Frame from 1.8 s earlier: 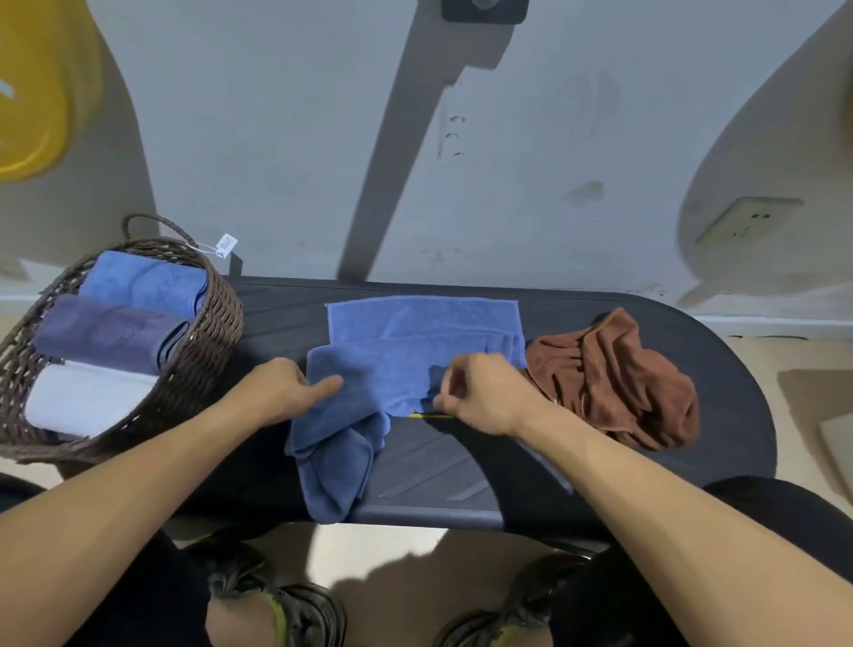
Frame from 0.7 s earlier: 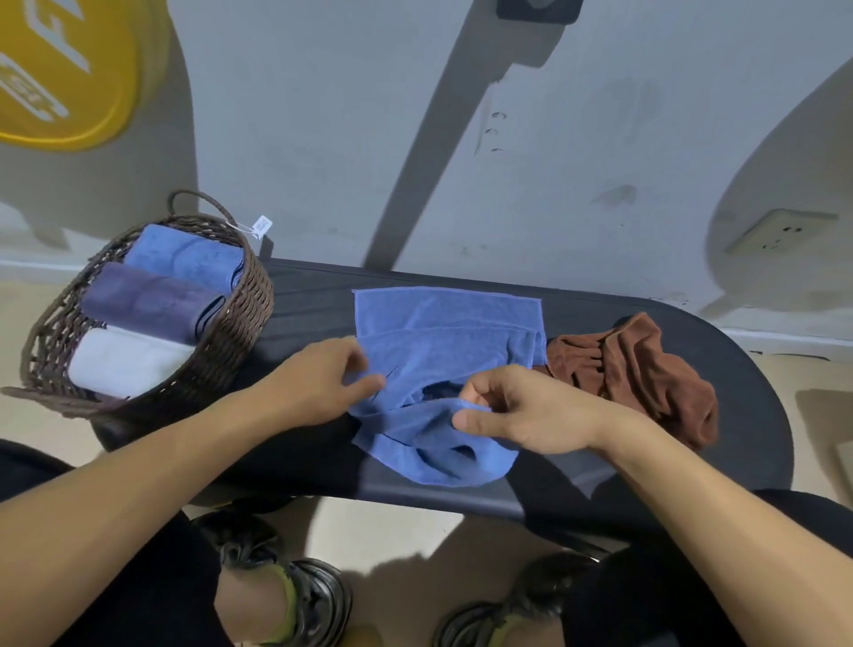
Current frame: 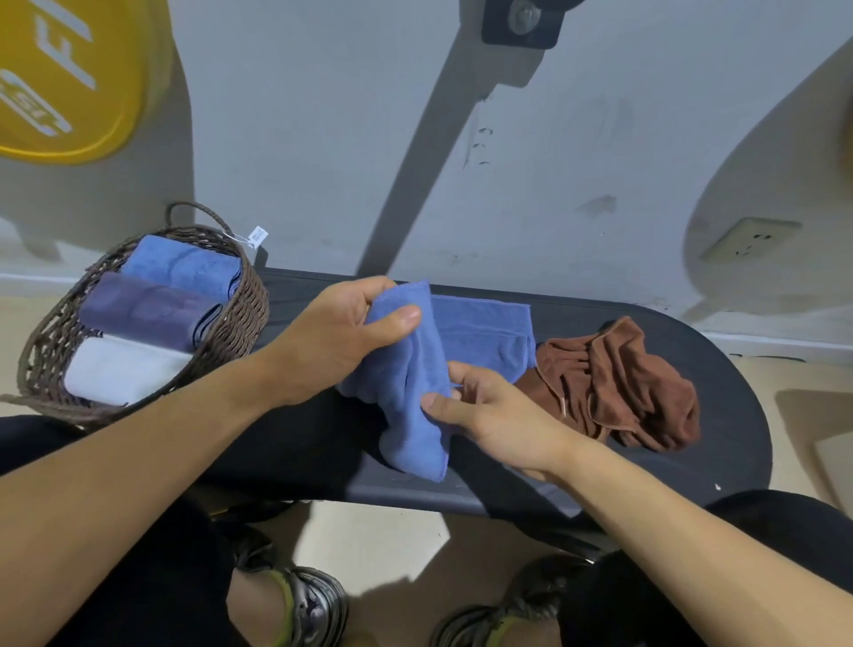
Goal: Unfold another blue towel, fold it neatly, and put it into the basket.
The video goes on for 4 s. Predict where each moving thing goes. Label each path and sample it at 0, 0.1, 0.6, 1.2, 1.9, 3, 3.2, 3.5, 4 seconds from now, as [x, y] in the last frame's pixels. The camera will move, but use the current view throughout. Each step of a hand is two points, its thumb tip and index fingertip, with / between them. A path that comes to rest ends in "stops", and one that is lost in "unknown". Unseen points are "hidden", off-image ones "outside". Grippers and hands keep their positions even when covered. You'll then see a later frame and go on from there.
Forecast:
blue towel: [420, 367] [419, 374] [447, 383] [441, 369] [437, 357] [426, 405] [425, 402] [425, 400] [406, 400]
left hand: [423, 310]/[407, 321] [405, 300]/[389, 317] [376, 291]/[363, 313] [380, 380]/[350, 377] [375, 371]/[354, 383] [359, 458]/[338, 469] [360, 467]/[349, 471] [357, 470]/[343, 478] [333, 488]/[322, 496]
right hand: [426, 396]/[411, 388] [439, 379]/[431, 383] [549, 447]/[535, 438] [507, 393]/[507, 356] [504, 370]/[504, 363] [428, 329]/[425, 332] [409, 305]/[401, 296] [399, 315]/[402, 309] [346, 317]/[351, 306]

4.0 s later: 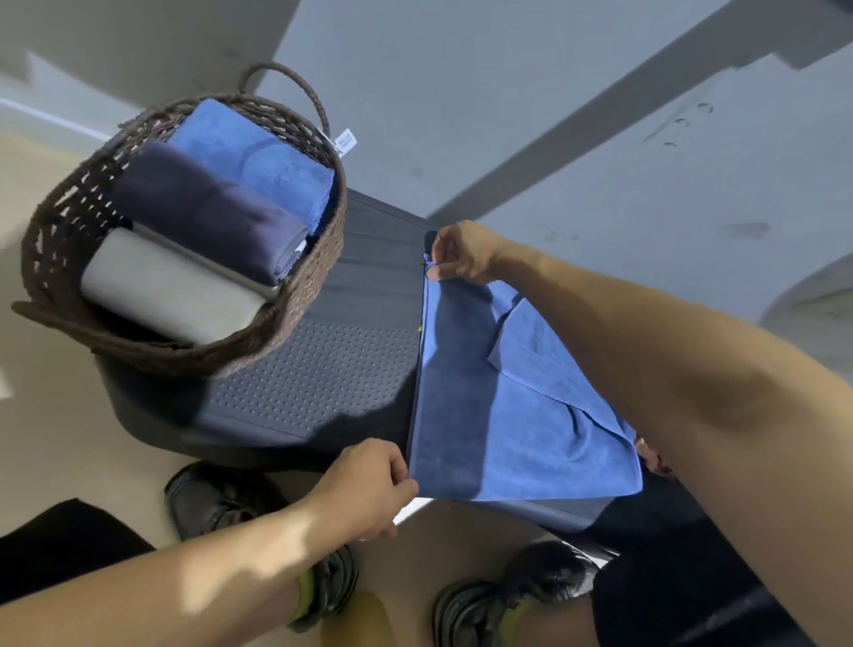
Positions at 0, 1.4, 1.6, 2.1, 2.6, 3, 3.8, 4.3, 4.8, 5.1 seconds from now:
blue towel: [504, 398] [454, 375] [451, 372] [474, 374] [477, 402] [465, 398] [469, 396] [463, 393] [470, 390] [485, 399]
left hand: [413, 480]/[403, 489] [348, 438]/[332, 447] [339, 436]/[321, 420] [360, 433]/[341, 406] [335, 448]/[318, 416] [406, 348]/[415, 316] [437, 266]/[432, 264] [416, 252]/[412, 255] [408, 260]/[401, 250] [437, 259]/[439, 245]
right hand: [432, 277]/[440, 265] [417, 243]/[423, 237] [411, 237]/[432, 228] [536, 467]/[571, 457] [546, 501]/[576, 495] [469, 388]/[495, 363] [583, 328]/[587, 350] [588, 324]/[587, 345] [576, 393]/[605, 408] [576, 484]/[611, 513]

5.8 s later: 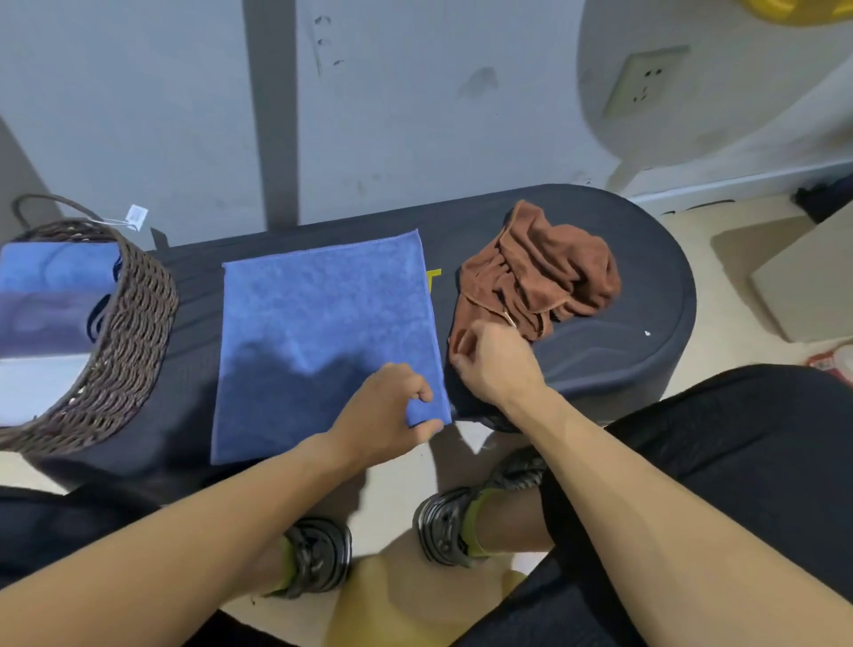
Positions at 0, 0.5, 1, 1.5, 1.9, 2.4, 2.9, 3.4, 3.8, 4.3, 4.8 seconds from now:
blue towel: [329, 347] [324, 344] [324, 326] [331, 327] [342, 348] [345, 349] [351, 376] [346, 367] stops
left hand: [437, 421]/[426, 406] [409, 425]/[423, 415] [332, 415]/[330, 404] [258, 379]/[262, 373] [279, 420]/[265, 403] [255, 386]/[247, 393] [262, 401]/[255, 412] [253, 373]/[252, 381] [250, 357]/[244, 370] [260, 374]/[254, 385] [242, 347]/[231, 352]
right hand: [463, 355]/[467, 355] [445, 435]/[438, 407] [405, 359]/[411, 369] [413, 346]/[423, 361] [435, 333]/[440, 347] [421, 342]/[443, 356] [444, 360]/[451, 368] [442, 324]/[447, 333] [442, 319]/[447, 333] [443, 322]/[447, 330] [456, 325]/[460, 333]

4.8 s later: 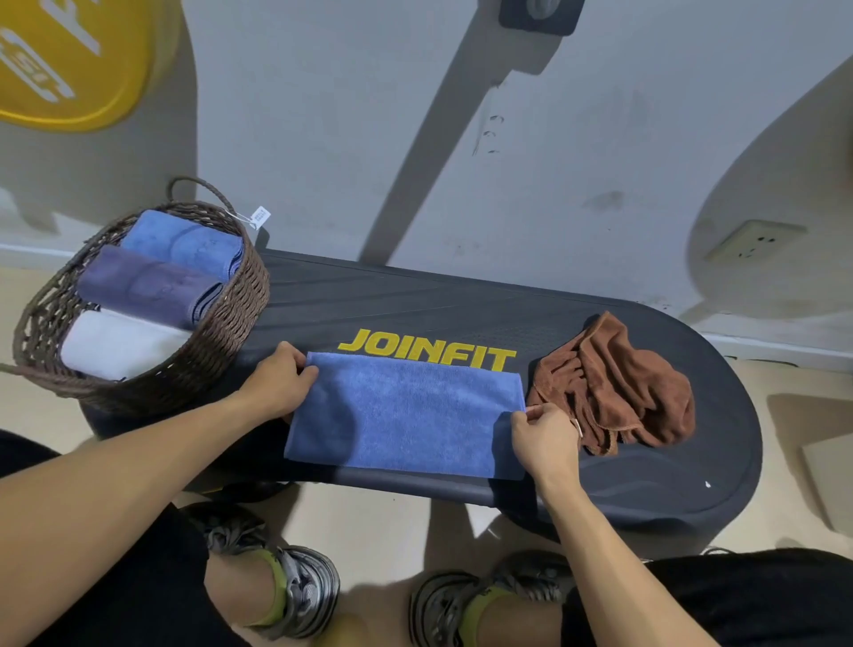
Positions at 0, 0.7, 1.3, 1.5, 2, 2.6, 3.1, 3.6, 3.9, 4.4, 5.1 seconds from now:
blue towel: [407, 415] [410, 425] [412, 423] [407, 421] [388, 418] [345, 413] [337, 413] [333, 413] [357, 381] [421, 447] [418, 437]
left hand: [314, 366]/[302, 368] [352, 409]/[341, 361] [424, 458]/[441, 412] [424, 458]/[442, 412] [464, 387]/[453, 399] [311, 404]/[304, 406] [305, 404]/[273, 415] [323, 424]/[304, 401] [346, 385]/[340, 354] [362, 416]/[356, 389] [389, 508]/[401, 462]
right hand: [521, 413]/[521, 422] [494, 459]/[528, 475] [481, 463]/[505, 467] [476, 440]/[496, 454] [450, 412]/[437, 413] [352, 433]/[354, 399] [335, 432]/[345, 395] [345, 413]/[311, 338] [388, 403]/[387, 367] [483, 411]/[504, 399] [465, 478]/[450, 460]

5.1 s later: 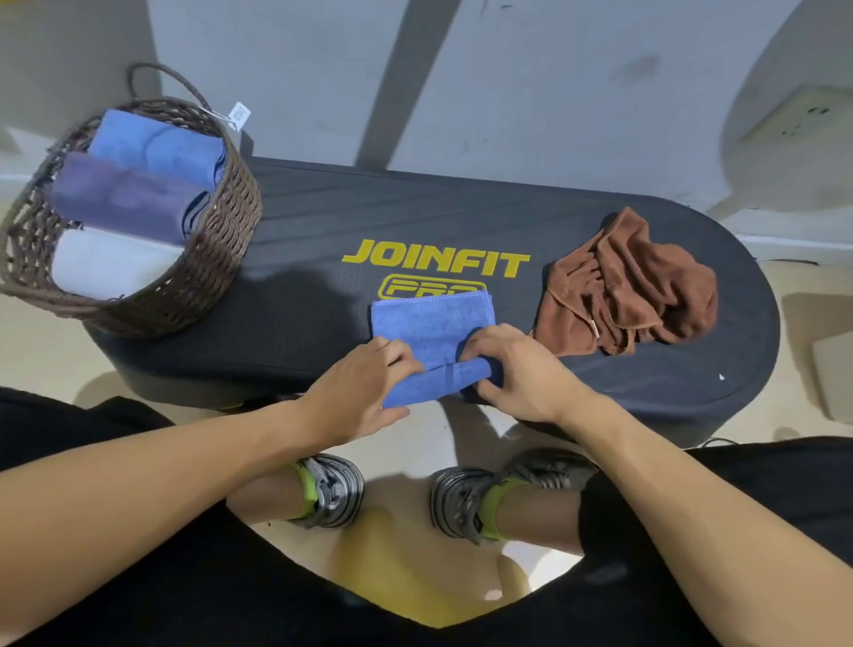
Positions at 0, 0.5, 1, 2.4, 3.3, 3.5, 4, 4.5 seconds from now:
blue towel: [433, 344] [433, 343] [430, 341] [379, 314] [80, 237] [81, 240] [66, 245] [98, 247]
left hand: [408, 411]/[417, 369] [397, 331]/[383, 333] [388, 322]/[358, 344] [366, 250]/[370, 253] [35, 179]/[35, 203] [41, 183]/[42, 192] [36, 210]/[25, 192] [46, 167]/[56, 173]
right hand: [482, 380]/[466, 365] [475, 352]/[480, 345] [471, 322]/[493, 338] [374, 329]/[375, 280] [112, 211]/[135, 211] [117, 223]/[141, 219] [112, 278]/[113, 232] [239, 237]/[243, 210]

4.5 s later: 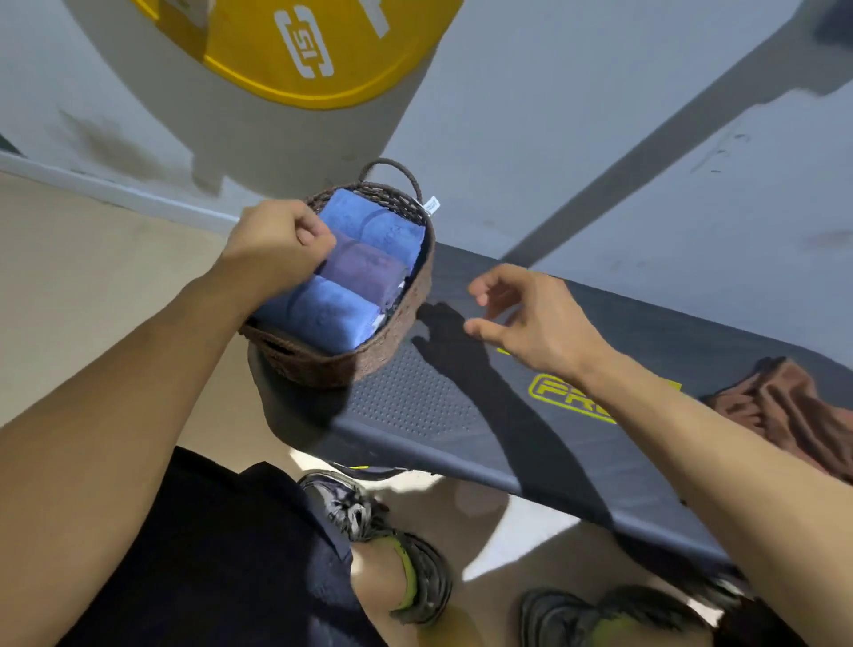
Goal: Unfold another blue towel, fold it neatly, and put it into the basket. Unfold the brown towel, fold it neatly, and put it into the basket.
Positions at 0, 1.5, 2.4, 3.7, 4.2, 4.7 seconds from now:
brown towel: [789, 414] [596, 413] [608, 405] [635, 412] [657, 437] [627, 394]
left hand: [317, 239]/[322, 244] [671, 388]/[635, 377] [624, 301]/[625, 311] [692, 323]/[684, 338] [730, 376]/[702, 376] [595, 319]/[576, 324]
right hand: [466, 330]/[478, 309] [732, 432]/[768, 435] [710, 444]/[722, 433] [720, 371]/[711, 345] [729, 375]/[723, 375] [777, 320]/[784, 346]

